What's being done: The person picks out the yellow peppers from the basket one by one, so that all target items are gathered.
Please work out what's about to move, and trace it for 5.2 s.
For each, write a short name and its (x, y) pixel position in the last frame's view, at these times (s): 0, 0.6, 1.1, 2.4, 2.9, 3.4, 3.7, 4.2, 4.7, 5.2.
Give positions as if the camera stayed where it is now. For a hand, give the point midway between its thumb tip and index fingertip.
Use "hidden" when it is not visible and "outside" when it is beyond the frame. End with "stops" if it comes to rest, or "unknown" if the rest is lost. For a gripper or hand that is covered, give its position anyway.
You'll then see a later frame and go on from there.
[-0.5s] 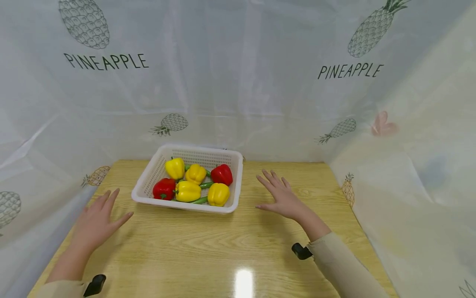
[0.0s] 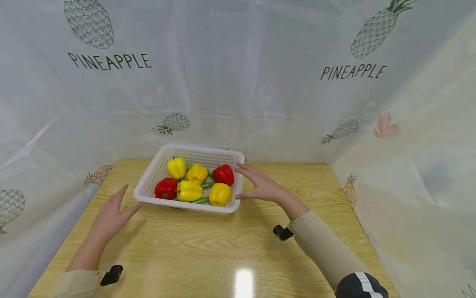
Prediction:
yellow bell pepper: (190, 191) (190, 191) (190, 191) (190, 191) (193, 191) (196, 191) (199, 186) (209, 180) (224, 172) (244, 167)
left hand: (131, 196) (137, 193) (141, 192) stops
right hand: (235, 184) (209, 186) (198, 188) (188, 195) (193, 193) (197, 192) (200, 189) (211, 181) (229, 171) (250, 165)

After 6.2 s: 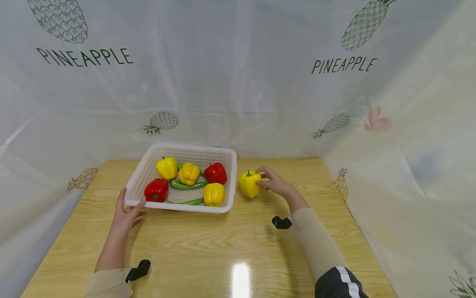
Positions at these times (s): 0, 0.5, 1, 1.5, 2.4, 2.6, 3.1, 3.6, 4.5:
right hand: (257, 179) (257, 184) (253, 180) (251, 179) (240, 172) (233, 174) (216, 186) (209, 193) (208, 197)

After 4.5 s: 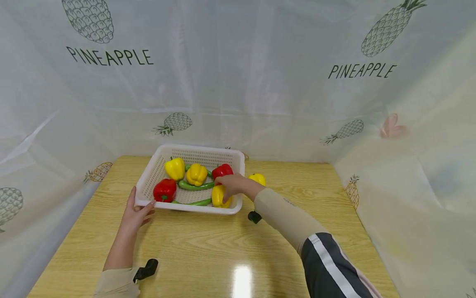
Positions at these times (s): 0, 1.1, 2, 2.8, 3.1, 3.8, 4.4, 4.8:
yellow bell pepper: (221, 196) (222, 198) (221, 201) (222, 199) (224, 195) (236, 184) (260, 184) (269, 185)
right hand: (218, 197) (220, 200) (221, 202) (221, 200) (223, 196) (236, 186) (261, 183) (272, 184)

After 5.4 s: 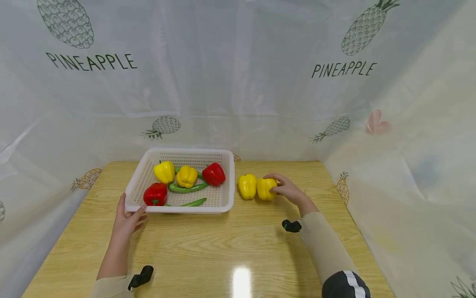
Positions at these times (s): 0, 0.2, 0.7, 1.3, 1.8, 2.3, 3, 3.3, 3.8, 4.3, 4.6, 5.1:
right hand: (268, 186) (269, 186) (269, 185) (267, 188) (268, 189) (267, 189) (265, 185) (254, 178) (228, 177) (207, 179) (196, 180) (186, 179)

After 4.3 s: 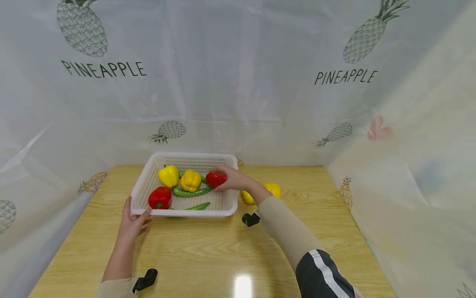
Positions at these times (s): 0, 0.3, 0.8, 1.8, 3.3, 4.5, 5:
yellow bell pepper: (169, 176) (169, 176) (169, 176) (169, 176) (172, 180) (185, 179) (199, 183)
right hand: (211, 182) (201, 183) (190, 182) (176, 179) (171, 182) (183, 183) (196, 181)

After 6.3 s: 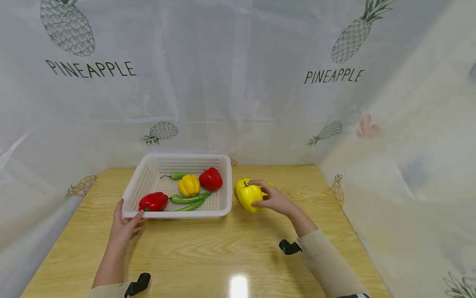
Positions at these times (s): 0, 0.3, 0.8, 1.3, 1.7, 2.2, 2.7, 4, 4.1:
yellow bell pepper: (251, 196) (259, 198) (271, 191) (280, 187) (286, 188) (285, 193) stops
right hand: (251, 196) (260, 197) (273, 191) (284, 187) (289, 188) (288, 192) (287, 194) (286, 189) (284, 188)

